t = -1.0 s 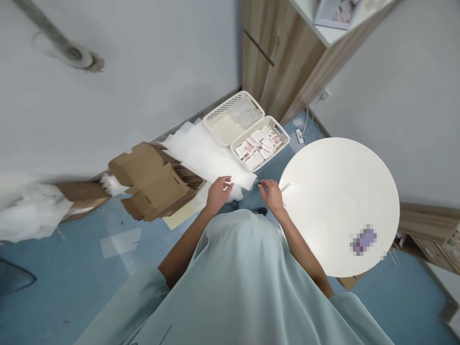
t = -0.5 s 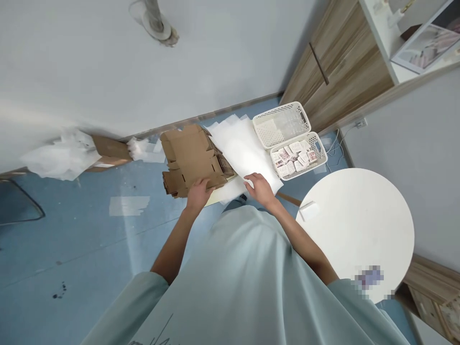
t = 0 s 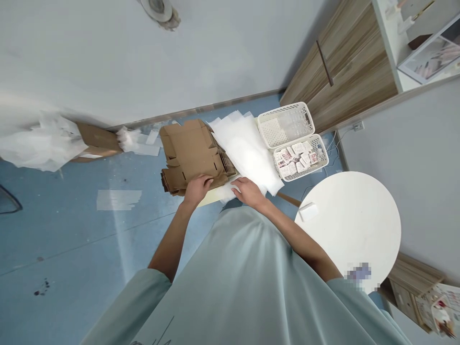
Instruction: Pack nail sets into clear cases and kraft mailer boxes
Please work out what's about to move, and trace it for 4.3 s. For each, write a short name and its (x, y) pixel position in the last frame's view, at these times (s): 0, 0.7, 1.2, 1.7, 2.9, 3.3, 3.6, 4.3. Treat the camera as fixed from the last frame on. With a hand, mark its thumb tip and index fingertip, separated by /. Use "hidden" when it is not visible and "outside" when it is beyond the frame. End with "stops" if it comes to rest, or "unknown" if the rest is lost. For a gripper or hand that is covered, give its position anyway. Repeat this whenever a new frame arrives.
flat kraft mailer box blank: (188, 156) (187, 157) (183, 150) (267, 148) (332, 240) (324, 240) (322, 238) (320, 238)
left hand: (212, 180)/(214, 179) (203, 176)/(212, 171) (199, 167)/(209, 152) (278, 190)/(285, 176) (315, 221)/(315, 218) (316, 225)/(320, 221) (298, 237)/(311, 236) (307, 232)/(320, 227)
right hand: (232, 189)/(229, 184) (228, 191)/(221, 183) (230, 172)/(227, 168) (305, 170)/(297, 171) (342, 267)/(337, 265) (331, 266)/(331, 265) (330, 248)/(342, 247) (308, 249)/(333, 246)

